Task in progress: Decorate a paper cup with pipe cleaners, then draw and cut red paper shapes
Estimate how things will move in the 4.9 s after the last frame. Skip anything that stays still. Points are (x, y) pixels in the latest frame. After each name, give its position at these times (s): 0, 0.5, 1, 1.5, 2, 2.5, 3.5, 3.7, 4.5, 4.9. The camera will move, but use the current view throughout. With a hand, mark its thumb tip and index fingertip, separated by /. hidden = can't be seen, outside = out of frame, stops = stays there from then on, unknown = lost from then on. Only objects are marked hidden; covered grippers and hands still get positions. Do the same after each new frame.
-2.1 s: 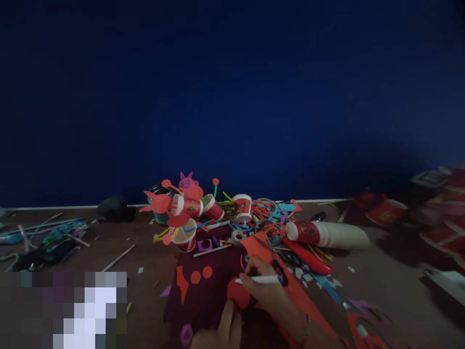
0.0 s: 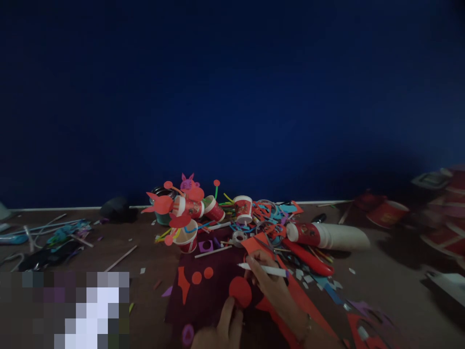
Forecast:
white marker with purple end: (264, 269) (266, 289) (260, 282) (262, 282) (257, 281) (257, 277) (264, 274) (260, 281) (257, 278) (256, 278)
large red paper circle: hidden (231, 275) (232, 261) (234, 274) (230, 271) (229, 271) (232, 274) (241, 286) stops
small red paper circle: (209, 272) (209, 273) (223, 284) (228, 282) (234, 280) (234, 286) stops
right hand: (247, 256)/(249, 267) (245, 271)/(239, 270) (244, 267)/(239, 263) (245, 268)/(239, 266) (244, 268)/(239, 265) (243, 273)/(249, 279) (248, 264)/(250, 273) (243, 268)/(243, 270) (242, 271)/(249, 278) (241, 273)/(249, 279)

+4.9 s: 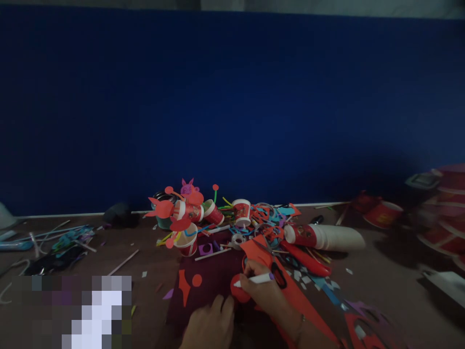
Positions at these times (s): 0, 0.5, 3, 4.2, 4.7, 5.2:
white marker with purple end: (255, 280) (264, 275) hidden (259, 281) stops
large red paper circle: (240, 288) (240, 288) hidden (231, 267) stops
left hand: (222, 314)/(231, 303) (222, 314)/(232, 301) (224, 325)/(232, 304) (224, 321)/(232, 304) (225, 320)/(233, 301) (223, 323)/(233, 305)
right hand: (241, 275)/(248, 281) (247, 267)/(253, 277) unknown

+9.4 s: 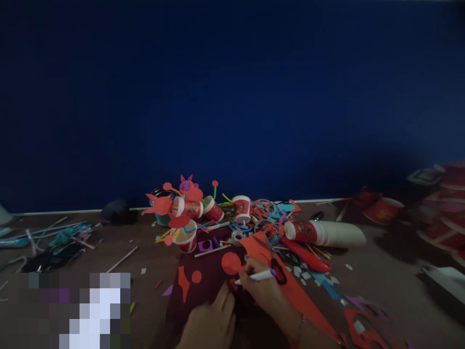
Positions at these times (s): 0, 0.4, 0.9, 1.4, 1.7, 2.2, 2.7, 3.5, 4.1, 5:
small red paper circle: (196, 276) (196, 276) (196, 276) (196, 276) (196, 276) (196, 276) (196, 276) (197, 277) (223, 288) (229, 289)
left hand: (226, 314)/(234, 298) (226, 314)/(234, 297) (226, 314)/(234, 296) (229, 315)/(235, 296) (229, 315)/(235, 295) (227, 316)/(234, 296) (226, 315)/(234, 297) (210, 295)/(216, 282) (215, 307)/(225, 289) (218, 316)/(225, 297)
right hand: (241, 272)/(248, 279) (240, 274)/(248, 281) (240, 272)/(247, 280) (239, 272)/(248, 280) (239, 271)/(248, 280) (239, 272)/(247, 279) (238, 272)/(247, 279) (240, 269)/(239, 273) (244, 264)/(249, 274) (238, 276)/(243, 281)

